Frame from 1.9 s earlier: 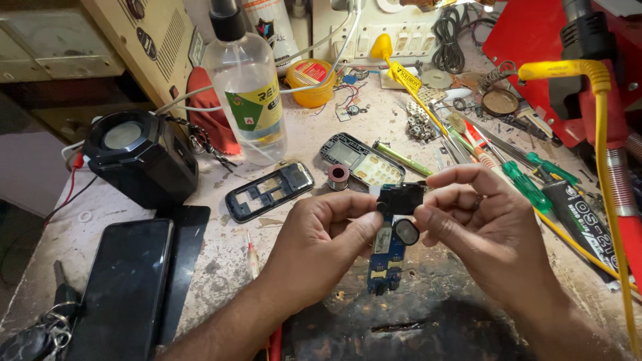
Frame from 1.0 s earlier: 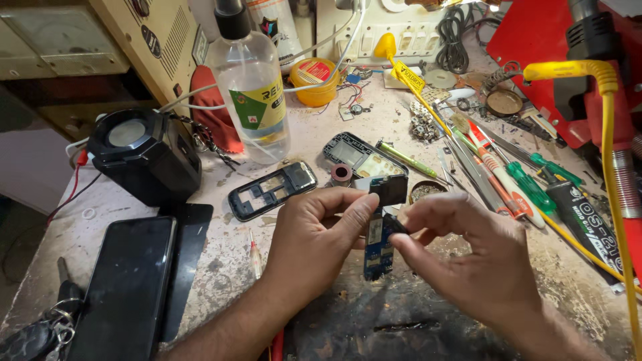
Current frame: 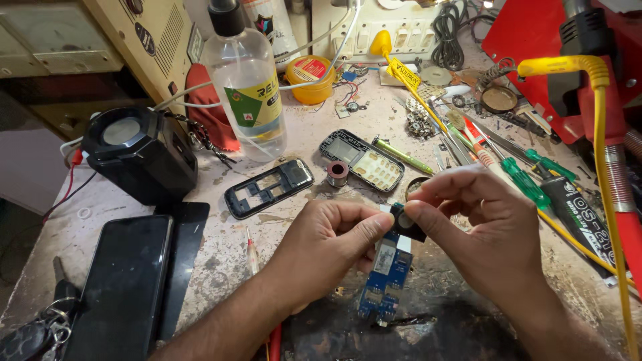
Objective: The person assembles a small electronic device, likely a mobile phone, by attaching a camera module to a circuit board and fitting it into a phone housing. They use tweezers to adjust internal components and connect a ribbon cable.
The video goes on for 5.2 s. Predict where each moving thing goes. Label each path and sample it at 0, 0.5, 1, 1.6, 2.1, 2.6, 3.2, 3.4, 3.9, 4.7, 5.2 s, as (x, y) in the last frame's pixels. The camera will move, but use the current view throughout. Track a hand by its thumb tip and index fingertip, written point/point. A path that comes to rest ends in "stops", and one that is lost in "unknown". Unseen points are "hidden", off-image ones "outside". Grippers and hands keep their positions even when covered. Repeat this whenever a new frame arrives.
blue phone circuit board with attached screen and speaker: (389, 263) (383, 244) (381, 245) (369, 247) (375, 249) (375, 249) (378, 253) (379, 252) (379, 252) (384, 243) (382, 244)
left hand: (388, 220)/(397, 230) (371, 199)/(382, 209) (374, 203)/(384, 208) (371, 203)/(379, 215) (380, 211)/(385, 219) (381, 211)/(386, 219) (385, 214)/(389, 220) (382, 214)/(390, 223) (377, 203)/(388, 211) (386, 220)/(389, 218) (384, 220)/(386, 219)
right hand: (415, 210)/(426, 189) (404, 229)/(429, 159) (405, 232)/(409, 171) (396, 242)/(397, 196) (410, 222)/(410, 204) (411, 217)/(412, 210) (411, 218)/(416, 201) (413, 218)/(412, 199) (408, 234)/(404, 204) (411, 225)/(409, 195) (410, 227)/(406, 196)

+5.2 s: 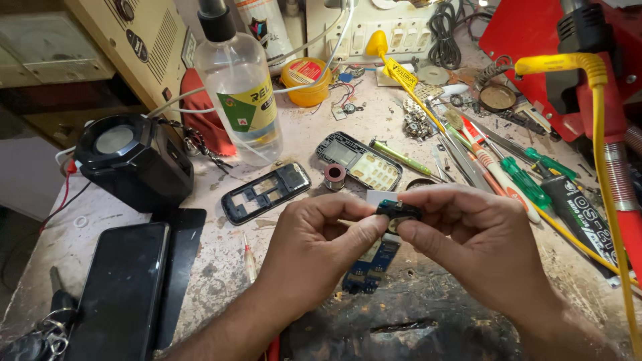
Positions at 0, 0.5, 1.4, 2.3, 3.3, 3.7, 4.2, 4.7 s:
left hand: (380, 225)/(383, 223) (379, 231)/(389, 218) (383, 226)/(388, 217) (382, 225)/(387, 212) (380, 224)/(389, 210) (380, 221)/(389, 211) (377, 220)/(387, 209) (375, 215)/(381, 205)
right hand: (407, 231)/(403, 199) (411, 222)/(406, 194) (408, 224)/(405, 194) (409, 225)/(408, 194) (408, 226)/(407, 192) (409, 225)/(408, 190) (405, 221)/(402, 187) (404, 221)/(402, 182)

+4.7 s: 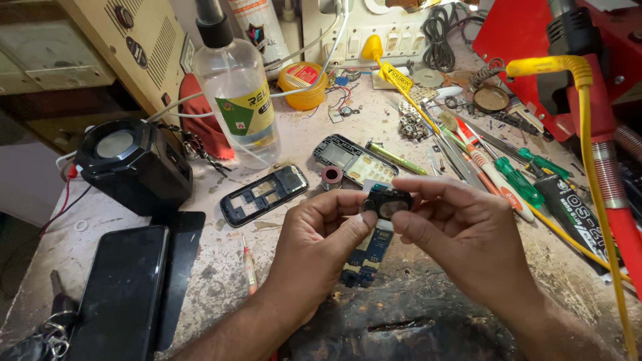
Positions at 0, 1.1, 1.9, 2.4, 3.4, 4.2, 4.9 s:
blue phone circuit board with attached screen and speaker: (374, 239) (385, 237) (386, 227) (371, 238) (378, 236) (355, 258) (353, 264)
left hand: (371, 217)/(377, 207) (373, 212)/(374, 189) (375, 213)/(349, 183) (371, 206)/(369, 192) (372, 230)/(365, 176) (352, 254)/(366, 200) (362, 270)/(359, 220)
right hand: (399, 223)/(398, 185) (403, 209)/(411, 200) (398, 218)/(401, 188) (387, 237)/(378, 216) (393, 222)/(393, 186) (386, 249)/(382, 232) (379, 254)/(377, 227)

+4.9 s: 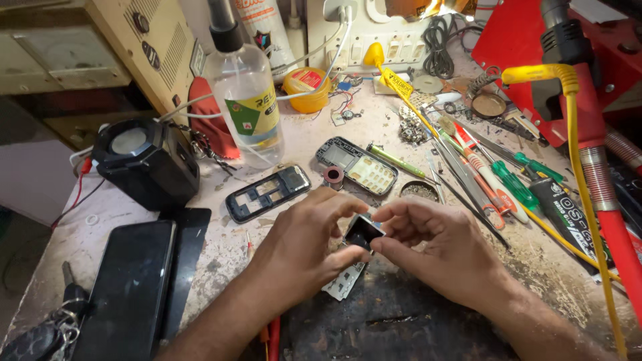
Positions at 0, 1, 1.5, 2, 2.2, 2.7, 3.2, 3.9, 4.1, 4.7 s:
blue phone circuit board with attached screen and speaker: (353, 255) (345, 256) (347, 260) (359, 241) (361, 244) (361, 248) (355, 244) stops
small thin metal blade: hidden (438, 232) (438, 232) (441, 232) (434, 238) (404, 245) (373, 254) stops
left hand: (361, 260)/(360, 213) (336, 306)/(314, 231) (345, 318)/(329, 279) (350, 283)/(332, 240) (342, 276)/(328, 226) (350, 275)/(344, 230) (345, 271)/(342, 249) stops
right hand: (378, 247)/(376, 221) (360, 276)/(359, 266) (362, 285)/(365, 273) (441, 239)/(437, 225) (438, 241)/(439, 229) (432, 240)/(432, 231) (378, 252)/(372, 239) (379, 253)/(375, 245) stops

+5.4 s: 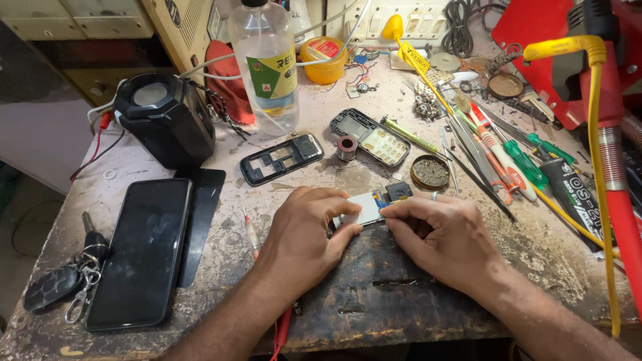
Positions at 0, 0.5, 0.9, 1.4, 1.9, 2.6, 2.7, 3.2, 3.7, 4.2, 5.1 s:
small thin metal blade: (384, 218) (386, 216) (387, 220) (389, 223) (391, 210) (390, 212) (390, 212) (388, 214) (387, 215) (401, 223) hidden
left hand: (358, 231)/(356, 211) (358, 231)/(355, 210) (358, 233)/(355, 213) (359, 232)/(357, 212) (362, 230)/(356, 212) (364, 228)/(354, 216) (364, 228)/(354, 215) (364, 230)/(354, 216) (366, 231)/(356, 211) (368, 243)/(348, 181) (366, 251)/(335, 154)
right hand: (392, 222)/(388, 213) (393, 219)/(391, 207) (391, 221)/(390, 209) (395, 221)/(392, 210) (398, 213)/(395, 202) (398, 213)/(392, 210) (397, 214)/(392, 210) (396, 215)/(391, 210) (381, 223)/(385, 209) (426, 226)/(420, 215) (380, 234)/(359, 185)

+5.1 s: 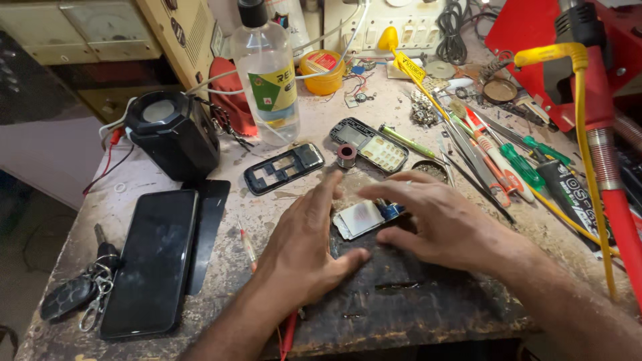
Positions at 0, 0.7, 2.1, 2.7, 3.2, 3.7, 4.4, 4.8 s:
blue phone circuit board with attached screen and speaker: (369, 216) (365, 214) (383, 194) (377, 185) stops
left hand: (367, 257)/(334, 164) (345, 241)/(324, 161) (376, 210)/(380, 189) (381, 189)/(386, 179) (383, 192)/(383, 184) stops
right hand: (379, 240)/(358, 193) (363, 236)/(343, 199) (422, 207)/(397, 172) (418, 198)/(401, 161) stops

